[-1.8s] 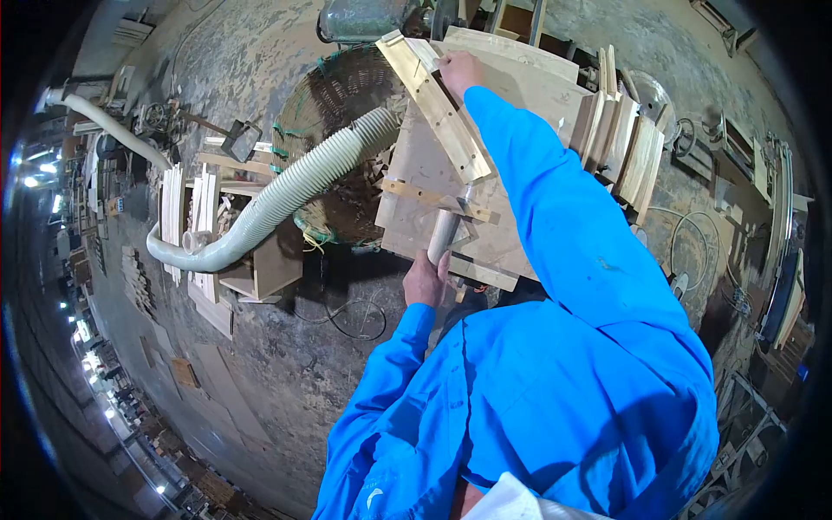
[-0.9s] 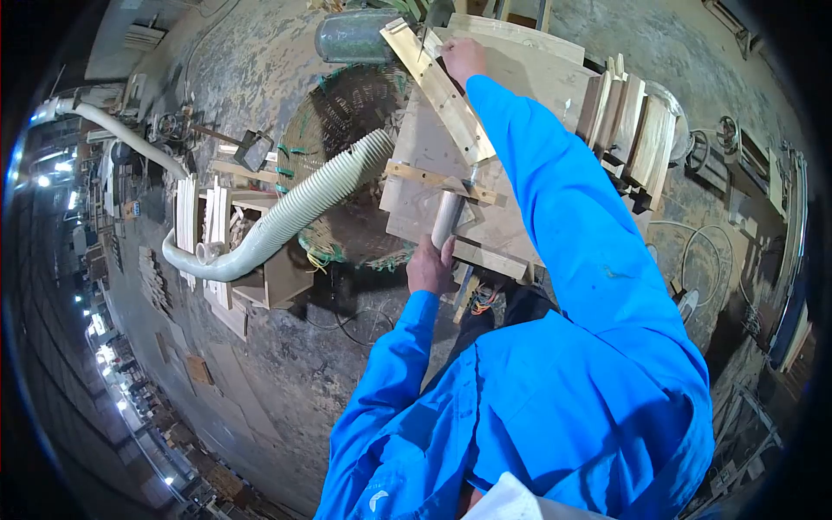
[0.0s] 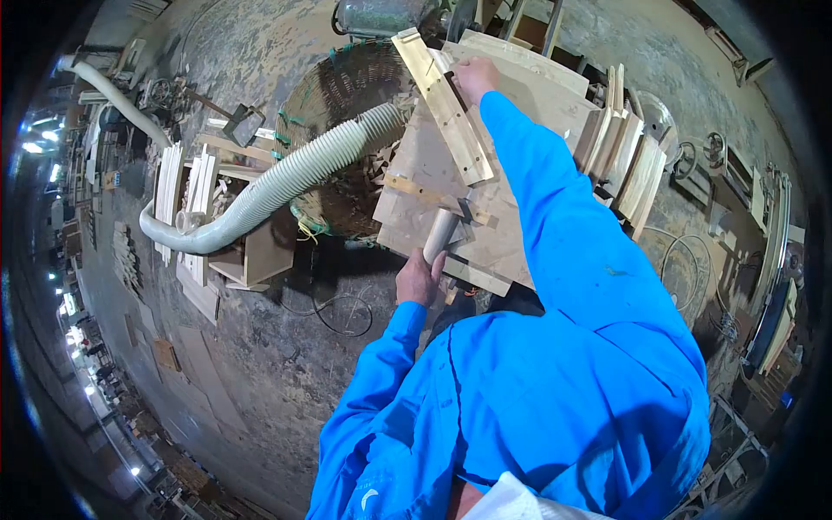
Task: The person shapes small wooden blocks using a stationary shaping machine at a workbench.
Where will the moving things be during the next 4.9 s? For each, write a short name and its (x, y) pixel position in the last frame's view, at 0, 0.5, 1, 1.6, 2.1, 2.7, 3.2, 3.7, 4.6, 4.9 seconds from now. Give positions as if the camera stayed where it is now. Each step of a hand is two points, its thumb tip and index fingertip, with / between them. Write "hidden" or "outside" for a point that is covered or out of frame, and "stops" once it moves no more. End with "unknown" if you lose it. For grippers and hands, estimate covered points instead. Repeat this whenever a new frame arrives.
sliding wooden saw table with handle and angled fence: (481, 162) (474, 174) (480, 157) (485, 157) (457, 196) (505, 182) (506, 212) (520, 222) (498, 234) (496, 221)
short wooden strip: (446, 64) (435, 61) (440, 46) (452, 47) (404, 78) hidden hidden hidden hidden hidden
left hand: (443, 254)/(425, 261) (435, 267)/(419, 271) (442, 248)/(424, 255) (445, 247)/(427, 253) (423, 282)/(407, 284) (443, 300)/(427, 300) (443, 296)/(429, 291) (449, 312)/(432, 310) (415, 334)/(400, 335) (409, 379)/(398, 384)
right hand: (453, 67)/(456, 71) (438, 60)/(438, 67) (447, 47)/(450, 52) (457, 52)/(462, 54) (407, 85)/(403, 74) (303, 180)/(317, 126) (466, 305)/(472, 276) (517, 312)/(519, 293) (504, 306)/(508, 289) (494, 299)/(497, 282)

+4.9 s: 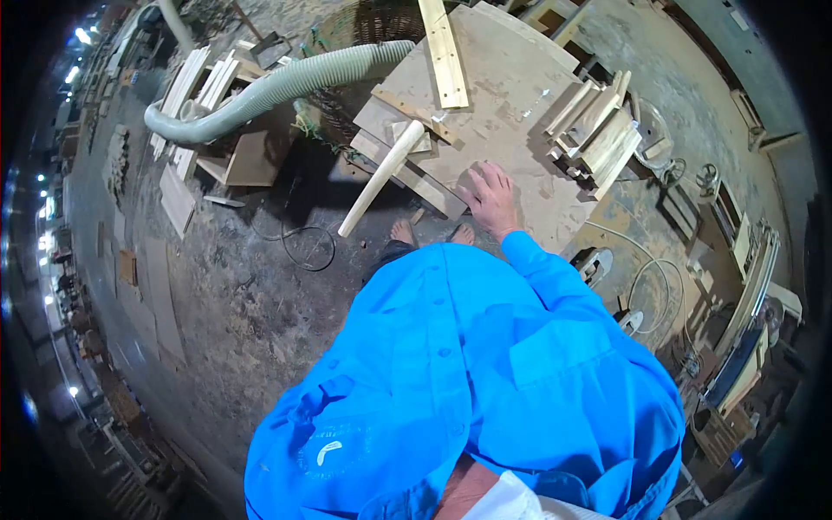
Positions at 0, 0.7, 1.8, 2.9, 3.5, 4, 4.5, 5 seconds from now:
sliding wooden saw table with handle and angled fence: (481, 120) (481, 120) (469, 96) (463, 85) (487, 55) stops
short wooden strip: hidden hidden (520, 68) (455, 21) outside stops
left hand: (354, 300)/(341, 308) (288, 195)/(294, 202) (386, 177)/(369, 181) (396, 160)/(379, 164) (423, 121)/(404, 129) (421, 127)/(400, 134) stops
right hand: (466, 191)/(472, 171) (459, 177)/(470, 156) (518, 86)/(530, 81) (447, 31)/(459, 31) (470, 6)/(481, 7) (469, 12)/(479, 14) stops

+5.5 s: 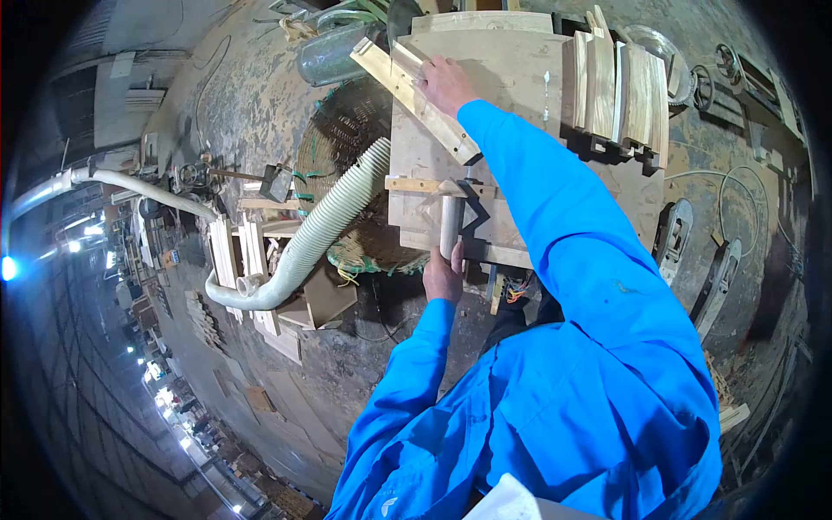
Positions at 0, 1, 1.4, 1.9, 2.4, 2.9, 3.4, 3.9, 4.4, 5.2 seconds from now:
short wooden strip: (416, 65) (432, 84) (414, 70) (411, 65) (417, 51) (429, 69) (414, 70) (403, 59) (411, 60) (424, 72)
right hand: (419, 83)/(427, 73) (440, 91)/(445, 85) (425, 79)/(428, 77) (418, 73)/(423, 73) (418, 57)/(423, 54) (432, 81)/(439, 75) (420, 75)/(425, 77) (411, 67)/(416, 68) (413, 65)/(418, 66) (422, 79)/(432, 80)

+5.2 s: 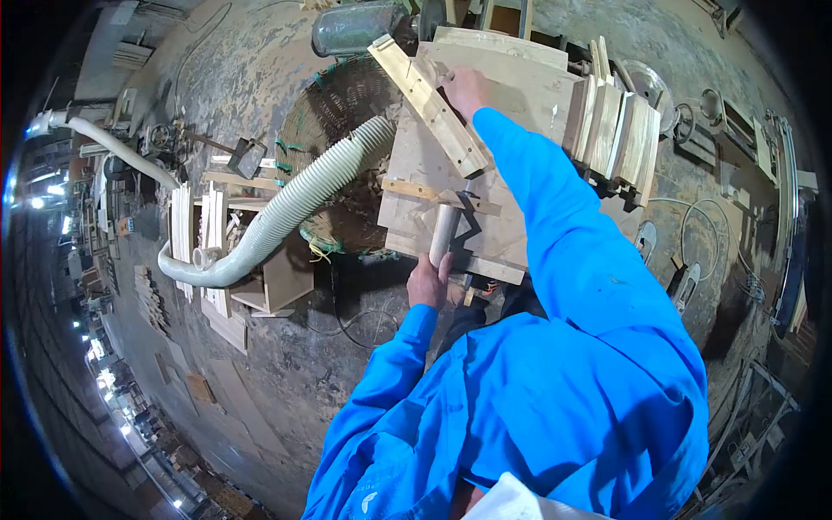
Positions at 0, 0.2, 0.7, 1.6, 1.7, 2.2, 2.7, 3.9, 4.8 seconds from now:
sliding wooden saw table with handle and angled fence: (478, 153) (473, 170) (477, 150) (483, 150) (482, 150) (494, 174) (500, 180) (501, 169) (496, 158)
short wooden strip: (442, 73) (425, 76) (420, 52) (442, 66) (452, 77) (481, 99) hidden hidden hidden
left hand: (448, 256)/(433, 261) (444, 272)/(428, 278) (448, 255)/(433, 262) (450, 250)/(435, 256) (450, 252)/(431, 259) (466, 260)/(449, 266) (471, 268)/(458, 269) (447, 244)/(431, 249) (445, 252)/(430, 258)
right hand: (439, 80)/(446, 82) (427, 82)/(433, 86) (423, 59)/(432, 61) (440, 69)/(451, 70) (452, 82)/(462, 84) (476, 97)/(484, 86) (283, 210)/(291, 150) (574, 226)/(595, 210) (563, 148)/(574, 148)

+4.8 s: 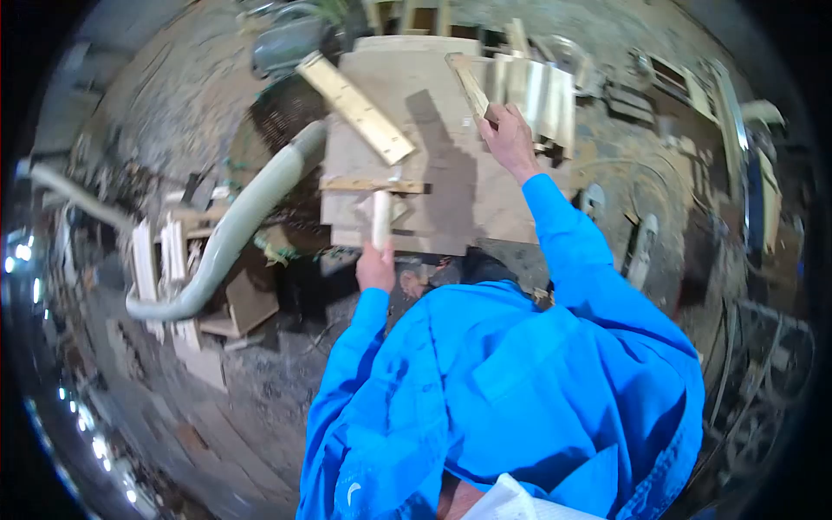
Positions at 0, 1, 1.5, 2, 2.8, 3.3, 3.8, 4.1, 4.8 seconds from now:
sliding wooden saw table with handle and angled fence: (424, 146) (407, 140) (405, 142) (407, 140) (410, 141) (406, 139) (415, 144) (410, 139) (408, 141)
short wooden strip: (472, 91) (362, 75) (356, 75) (363, 73) (362, 71) (358, 69) (366, 73) (363, 70) (357, 76)
right hand: (480, 121)/(491, 119) (367, 89)/(375, 88) (365, 91)/(370, 87) (369, 89)/(375, 85) (366, 89)/(370, 88) (363, 85)/(368, 84) (371, 88)/(376, 88) stops

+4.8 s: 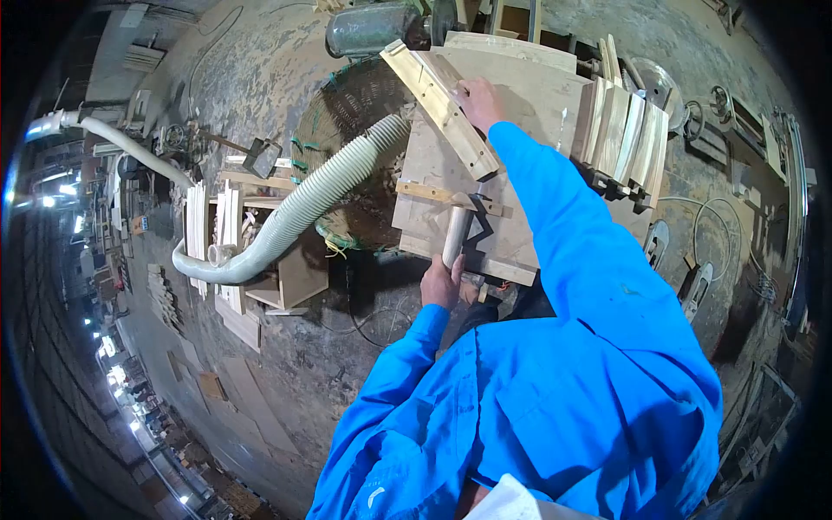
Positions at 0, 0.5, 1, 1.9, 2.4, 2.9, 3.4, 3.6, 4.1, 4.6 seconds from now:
sliding wooden saw table with handle and angled fence: (491, 156) (489, 155) (493, 158) (486, 171) (486, 166) (490, 156) (496, 161) (490, 167) (482, 186) (484, 165)
short wooden strip: (445, 77) (439, 69) (446, 69) (446, 92) (433, 73) (439, 61) (457, 66) (444, 86) (429, 88) (427, 65)
left hand: (460, 259)/(445, 263) (460, 256)/(445, 261) (459, 255)/(445, 260) (454, 273)/(440, 275) (457, 270)/(442, 273) (460, 256)/(445, 258) (461, 262)/(447, 262) (456, 268)/(443, 270) (452, 288)/(439, 291) (455, 269)/(441, 271)
right hand: (459, 92)/(458, 90) (449, 83)/(450, 82) (456, 83)/(455, 81) (451, 102)/(452, 105) (437, 81)/(442, 82) (442, 68)/(447, 69) (461, 76)/(468, 68) (450, 89)/(457, 81) (434, 95)/(441, 96) (431, 72)/(437, 74)

